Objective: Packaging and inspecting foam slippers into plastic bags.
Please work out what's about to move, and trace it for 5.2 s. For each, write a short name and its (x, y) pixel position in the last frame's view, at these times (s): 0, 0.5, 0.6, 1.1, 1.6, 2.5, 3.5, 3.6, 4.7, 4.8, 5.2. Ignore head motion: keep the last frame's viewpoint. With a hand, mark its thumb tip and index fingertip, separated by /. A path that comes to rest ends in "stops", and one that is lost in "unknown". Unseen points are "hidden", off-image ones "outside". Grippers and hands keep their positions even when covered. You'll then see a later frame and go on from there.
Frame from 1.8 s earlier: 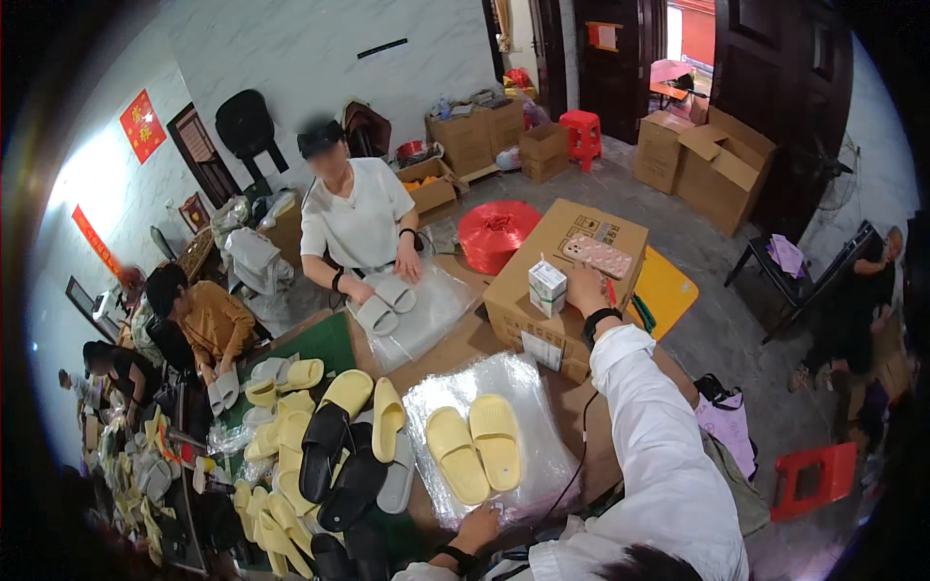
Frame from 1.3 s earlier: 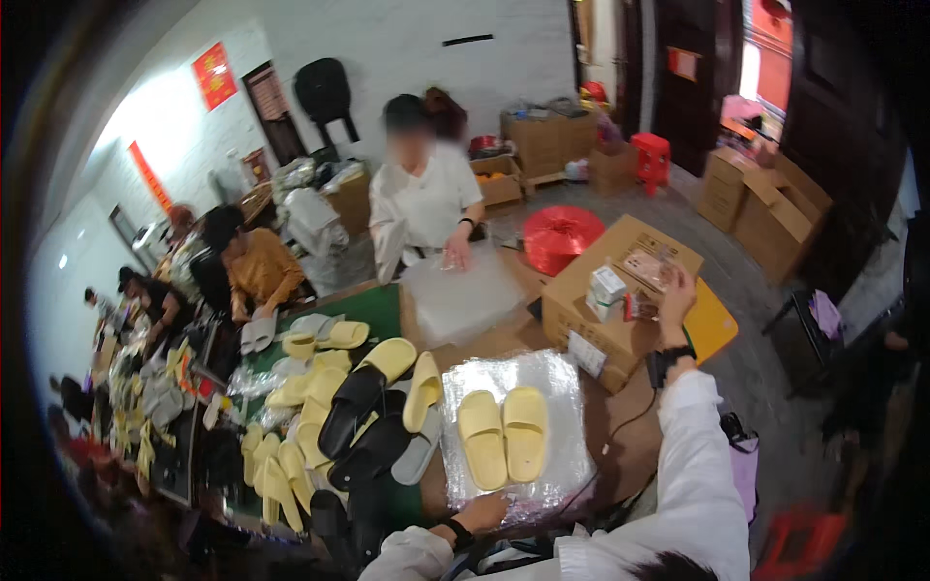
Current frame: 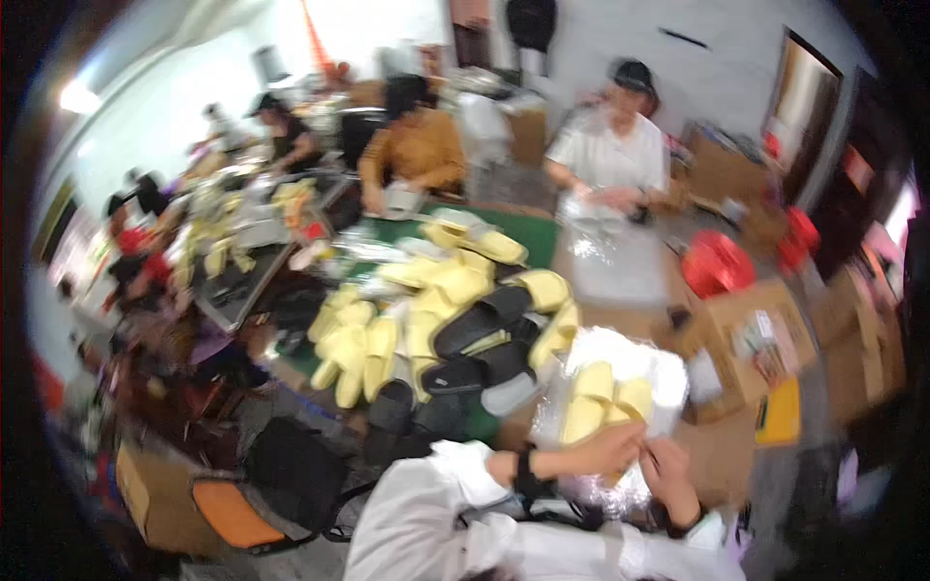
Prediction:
small snack packet: (622, 468) (622, 491) (638, 477) (633, 473) (616, 471) (604, 502) (626, 502) (625, 502) hidden hidden hidden
left hand: (639, 445)/(634, 442) (648, 451)/(646, 458) (646, 442)/(645, 448) (634, 452)/(633, 451) (618, 471)/(617, 461) (612, 486)/(604, 485) (632, 469)/(624, 480) (631, 469)/(623, 480) (585, 538)/(584, 533) (586, 541)/(586, 535) (587, 547)/(584, 542)
right hand: (642, 453)/(646, 451) (649, 460)/(656, 457) (656, 457)/(655, 456) (640, 463)/(642, 456) (619, 478)/(630, 476) (610, 499)/(622, 497) (646, 473)/(644, 480) (645, 475)/(643, 482) (592, 551)/(604, 544) (592, 554)/(606, 546) (598, 560)/(604, 555)

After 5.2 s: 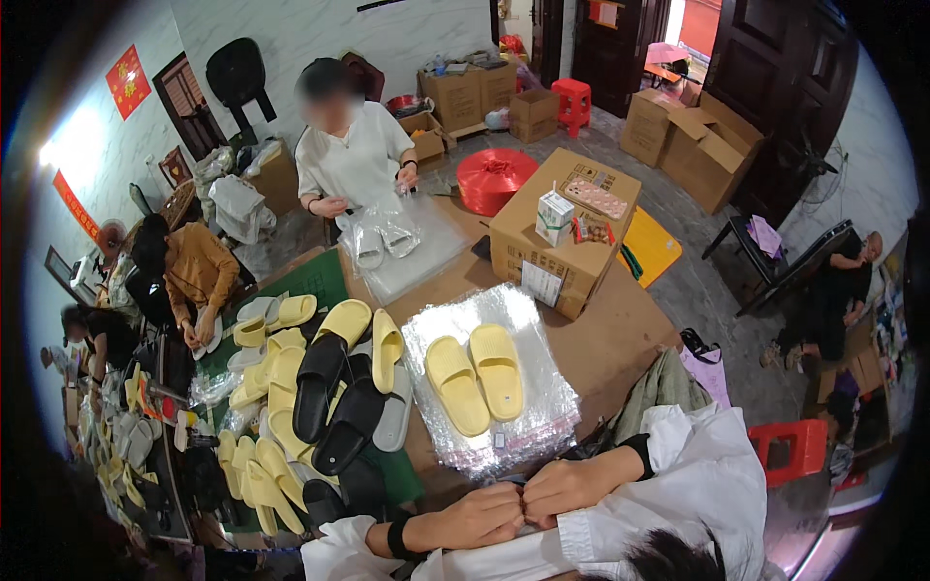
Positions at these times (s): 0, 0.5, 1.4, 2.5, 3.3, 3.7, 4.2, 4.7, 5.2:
small snack packet: hidden (522, 502) (530, 513) (542, 420) (592, 256) (588, 246) stops
pair of yellow slippers: (475, 378) (475, 378) (475, 378) (475, 378) (475, 378) (475, 378) (479, 366) (556, 416) (552, 424)
left hand: (523, 520)/(516, 518) (523, 519)/(516, 518) (524, 518)/(518, 520) (524, 422)/(532, 411) (488, 413)/(485, 408) (453, 457)/(448, 451) (488, 457)/(491, 440) (494, 436)/(496, 421) (490, 420)/(490, 404)
right hand: (544, 523)/(547, 515) (544, 521)/(548, 513) (554, 521)/(554, 514) (560, 430)/(561, 387) (598, 264)/(599, 248) (608, 264)/(602, 240) (467, 381)/(475, 367) (586, 416)/(576, 409) (569, 434)/(572, 431)

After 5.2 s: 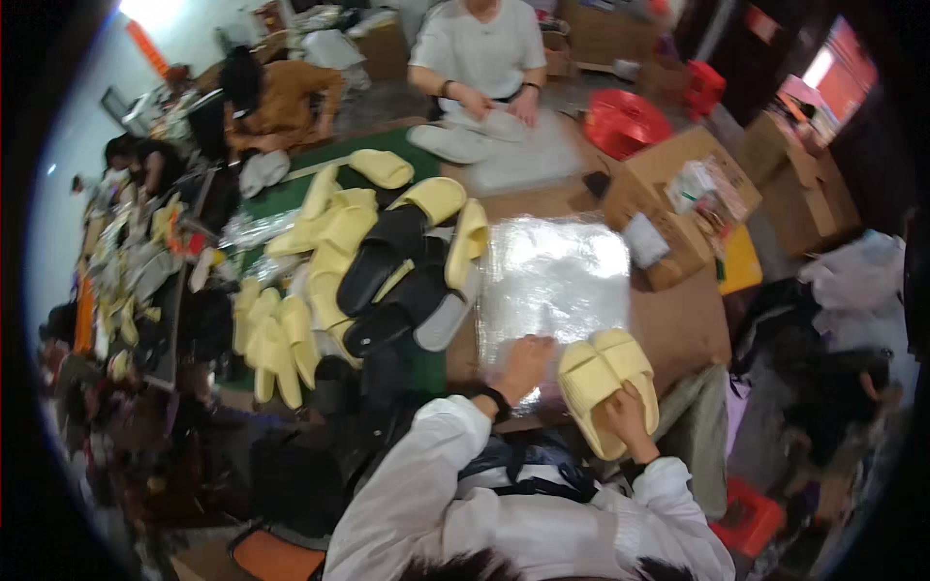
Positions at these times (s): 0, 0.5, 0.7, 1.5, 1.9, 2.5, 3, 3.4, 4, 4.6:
pair of yellow slippers: (607, 386) (590, 335) (592, 319) (677, 351) (674, 339) stops
pair of black slippers: (389, 283) (389, 283) (389, 283) (389, 283) (389, 283) (392, 261) (501, 324) (564, 327) (568, 385) (580, 351)
clear plastic bag: (554, 305) (553, 308) (564, 306) (678, 355) (674, 346) stops
left hand: (545, 357)/(552, 341) (566, 371)/(551, 337) (555, 387)/(559, 345) (525, 389)/(529, 370) (409, 310)/(388, 274) (393, 290)/(402, 263) (502, 339)/(499, 305) (545, 381)/(548, 356) unknown
right hand: (610, 402)/(614, 400) (590, 357)/(596, 340) (591, 340)/(601, 323) (672, 384)/(673, 376) (594, 406)/(596, 405) (551, 416)/(548, 409) (541, 373)/(565, 333) (610, 329)/(618, 312) (552, 392)/(557, 384) (563, 358)/(565, 350)

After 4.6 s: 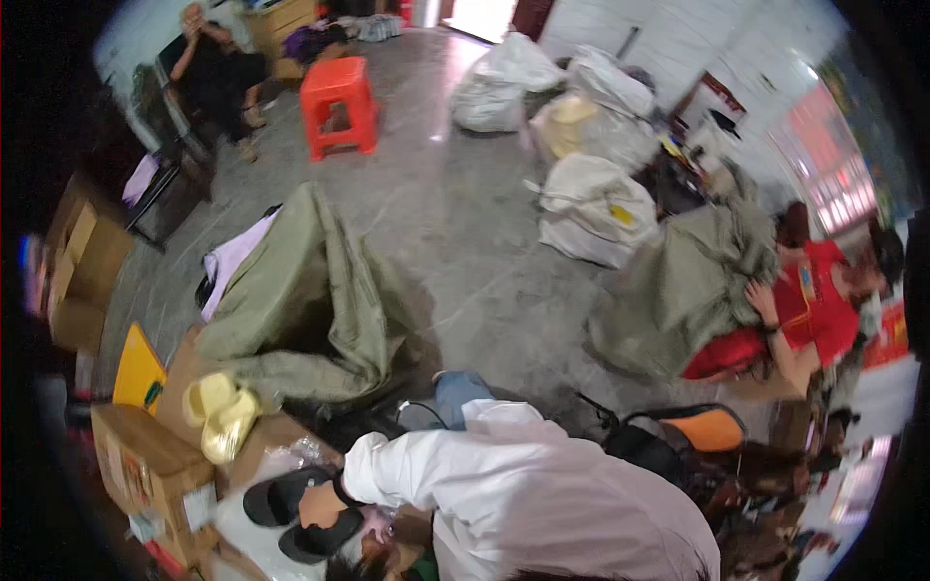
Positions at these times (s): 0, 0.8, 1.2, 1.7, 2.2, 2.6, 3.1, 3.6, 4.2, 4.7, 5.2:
pair of black slippers: (302, 514) (308, 531) (308, 531) (308, 531) (308, 531) (308, 531) (308, 531) (308, 531) (300, 526) (359, 464) (346, 494)
crumpled green woven sack: (683, 290) (564, 221) (522, 273) (491, 360) (462, 434) (426, 430) (417, 387) (388, 397) hidden hidden hidden
right hand: (321, 524)/(315, 521) (541, 194)/(536, 175) (499, 278)/(500, 276) (518, 399)/(495, 381) (493, 433)/(474, 426) (415, 438)/(408, 426) (399, 440)/(390, 436) (391, 463)/(384, 459) (308, 532)/(293, 526) (361, 441)/(349, 444) (352, 474)/(347, 477)

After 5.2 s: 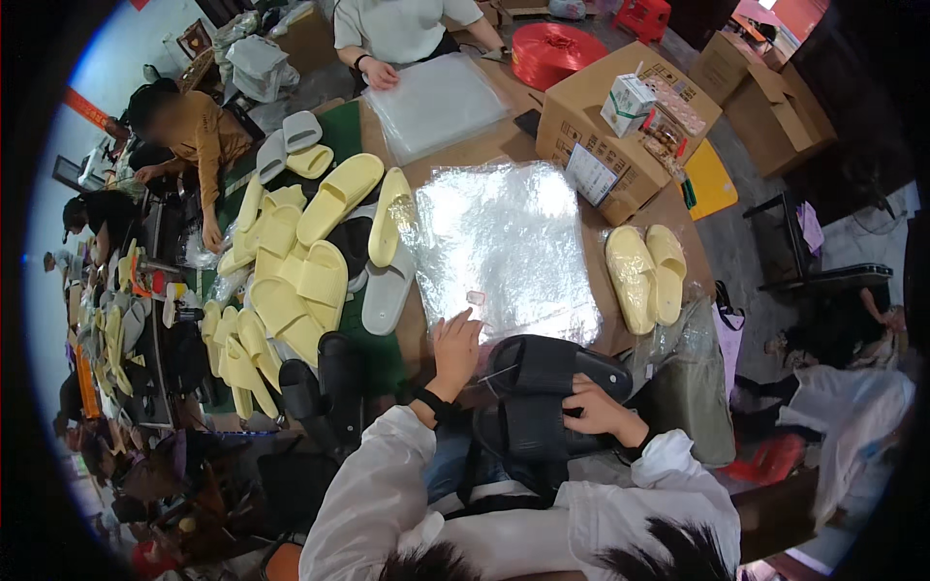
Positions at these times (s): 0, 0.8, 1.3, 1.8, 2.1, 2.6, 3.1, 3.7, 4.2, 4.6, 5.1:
pair of black slippers: (549, 397) (547, 340) (525, 268) (596, 438) (642, 461) (664, 478) (662, 502) (688, 287) (645, 264) (650, 272) (650, 272)
clear plastic bag: (501, 261) (509, 272) (528, 264) (575, 409) (638, 461) (664, 480) (666, 508) (669, 289) (643, 269) (651, 279) (651, 279)
left hand: (477, 328)/(477, 322) (512, 356)/(530, 335) (498, 423)/(529, 425) (539, 368)/(559, 357) (638, 498)/(653, 503) (663, 523)/(678, 522) (566, 406)/(578, 390) (568, 439)/(572, 436) (575, 426)/(593, 413) (398, 376)/(362, 359) (350, 406)/(338, 397)
right hand: (562, 417)/(561, 408) (543, 363)/(550, 356) (501, 294)/(512, 289) (534, 457)/(605, 433) (591, 500)/(663, 484) (641, 518)/(644, 509) (682, 531)/(678, 526) (670, 319)/(674, 299) (633, 310)/(648, 273) (466, 366)/(458, 352) (418, 394)/(419, 385)

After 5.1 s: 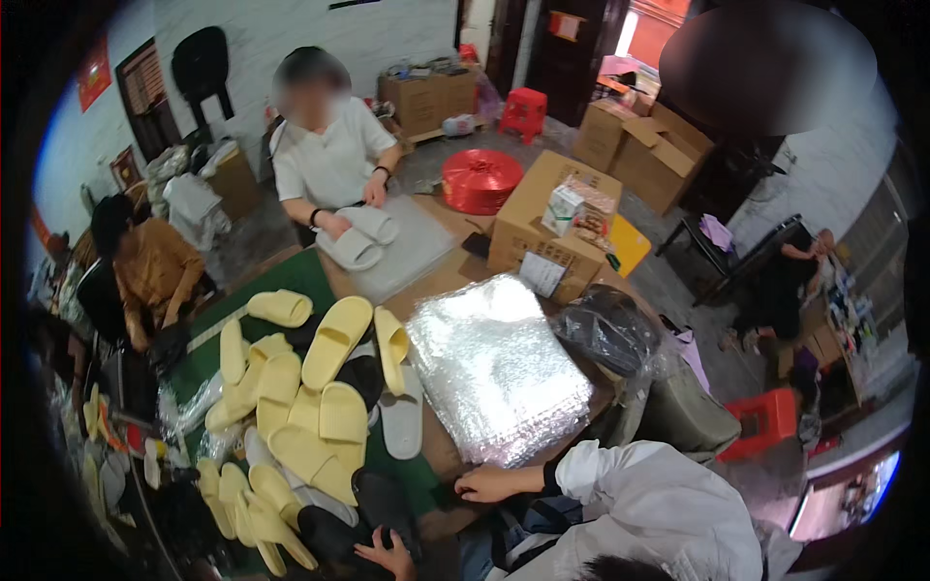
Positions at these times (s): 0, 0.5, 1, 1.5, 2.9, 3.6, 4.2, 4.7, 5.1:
pair of black slippers: (363, 523) (375, 523) (504, 373) (507, 378) (582, 450) (582, 403) (528, 383) (538, 387) (552, 401)
left hand: (390, 537)/(374, 532) (414, 546)/(390, 538) (522, 400)/(496, 384) (493, 443)/(492, 433) (509, 428)/(510, 424) (510, 410)/(502, 391) (530, 418)/(541, 389) (530, 412)/(538, 384) (506, 398)/(500, 378)
right hand: (463, 498)/(458, 492) (482, 497)/(473, 490) (539, 359)/(537, 353) (497, 398)/(496, 388) (607, 452)/(587, 437) (585, 419)/(588, 410) (535, 413)/(536, 408) (554, 411)/(557, 406) (555, 409)/(555, 403)

